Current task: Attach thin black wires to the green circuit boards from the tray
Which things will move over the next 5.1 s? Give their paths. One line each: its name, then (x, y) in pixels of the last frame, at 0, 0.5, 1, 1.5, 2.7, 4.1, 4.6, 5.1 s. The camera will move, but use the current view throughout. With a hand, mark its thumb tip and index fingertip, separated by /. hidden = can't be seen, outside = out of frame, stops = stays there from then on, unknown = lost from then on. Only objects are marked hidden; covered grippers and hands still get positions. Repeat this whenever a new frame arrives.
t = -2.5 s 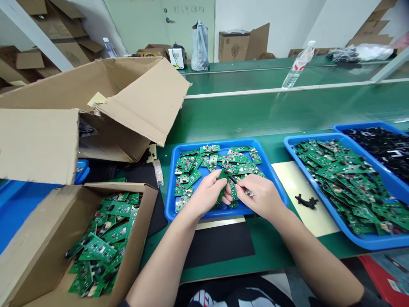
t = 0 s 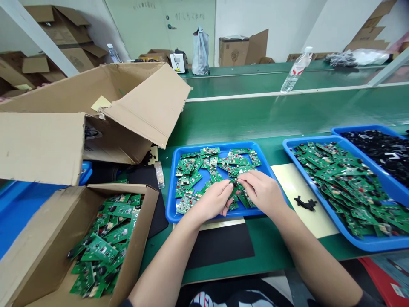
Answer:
green circuit board: (231, 189) (232, 189) (227, 183) (233, 186) (238, 181) (238, 182) (238, 188) (236, 185)
thin black wire strip: (234, 181) (234, 178) (247, 164) (234, 176) (245, 172) (264, 203) (242, 175) (241, 174)
left hand: (235, 185)/(232, 199) (235, 182)/(230, 196) (229, 178)/(226, 192) (233, 182)/(235, 176) (238, 186)/(242, 174) (240, 190)/(245, 174) (243, 190)/(245, 176) (241, 185)/(241, 172)
right hand: (241, 179)/(238, 183) (240, 179)/(235, 162) (263, 173)/(269, 157) (239, 182)/(235, 181) (243, 182)/(241, 184) (242, 186)/(233, 176) (242, 182)/(240, 172) (241, 181)/(239, 171)

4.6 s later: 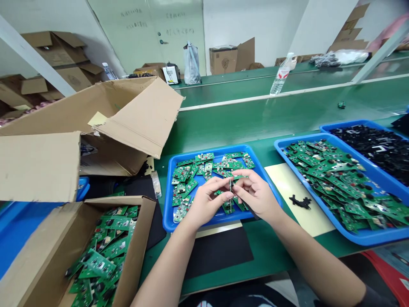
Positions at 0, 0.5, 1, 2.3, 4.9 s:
green circuit board: (231, 193) (229, 190) (229, 193) (230, 195) (229, 183)
left hand: (235, 195)/(237, 181) (233, 189)/(233, 177) (231, 186)/(232, 177) (234, 191)/(235, 181) unknown
right hand: (234, 187)/(232, 177) (234, 185)/(232, 176) (239, 183)/(234, 174) (236, 182)/(236, 188) (233, 177)/(227, 169)

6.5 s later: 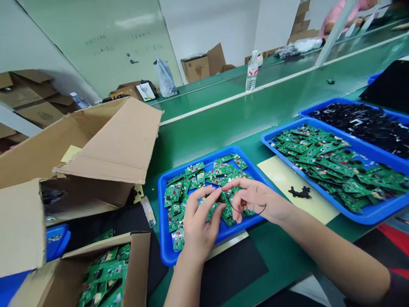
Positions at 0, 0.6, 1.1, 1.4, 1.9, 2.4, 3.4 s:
green circuit board: (225, 201) (231, 199) (238, 201) (241, 203) (233, 197) (228, 195) (229, 203)
thin black wire strip: (251, 211) (265, 204) (270, 196) (266, 192) (265, 208) (256, 209) hidden
left hand: (219, 202)/(222, 191) (226, 202)/(230, 190) (234, 205)/(238, 194) (237, 207)/(242, 196) (229, 201)/(232, 189) (228, 203)/(227, 188) (232, 208)/(235, 191)
right hand: (238, 192)/(224, 191) (242, 199)/(228, 187) (246, 192)/(232, 179) (245, 187)/(233, 178) (241, 197)/(227, 183) (234, 201)/(219, 186) (234, 206)/(218, 184)

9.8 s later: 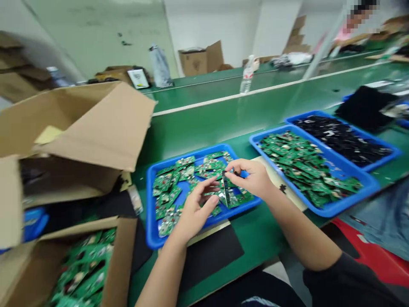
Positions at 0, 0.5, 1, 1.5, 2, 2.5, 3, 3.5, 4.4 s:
green circuit board: (224, 189) (215, 191) (216, 190) (218, 194) (219, 198) (214, 200) stops
left hand: (218, 194)/(217, 180) (218, 196)/(213, 179) (219, 197)/(215, 180) (221, 200)/(218, 182) (222, 197)/(217, 183) (218, 191)/(215, 184) (217, 187)/(208, 180) (224, 192)/(212, 182) (223, 189)/(210, 177)
right hand: (229, 174)/(227, 175) (219, 187)/(219, 184) (218, 194)/(221, 195) (218, 195)/(221, 195) (220, 190)/(220, 194) (218, 183)/(224, 187) (212, 182)/(209, 179) (211, 183)/(210, 183) (210, 183)/(211, 182)

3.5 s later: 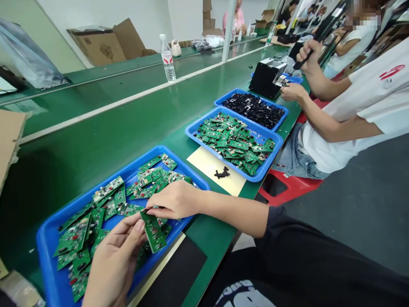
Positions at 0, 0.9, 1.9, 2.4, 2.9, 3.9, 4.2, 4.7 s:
green circuit board: (153, 231) (156, 228) (150, 226) (149, 228) (153, 229) (159, 206) (159, 207) (167, 183)
left hand: (154, 226)/(143, 213) (157, 219)/(147, 202) unknown
right hand: (144, 215)/(148, 211) (144, 214)/(151, 208) (146, 208)/(150, 202) (146, 208)/(152, 202) (146, 210)/(154, 205) (148, 199)/(149, 193) (147, 200)/(149, 194) (162, 169)/(162, 165)

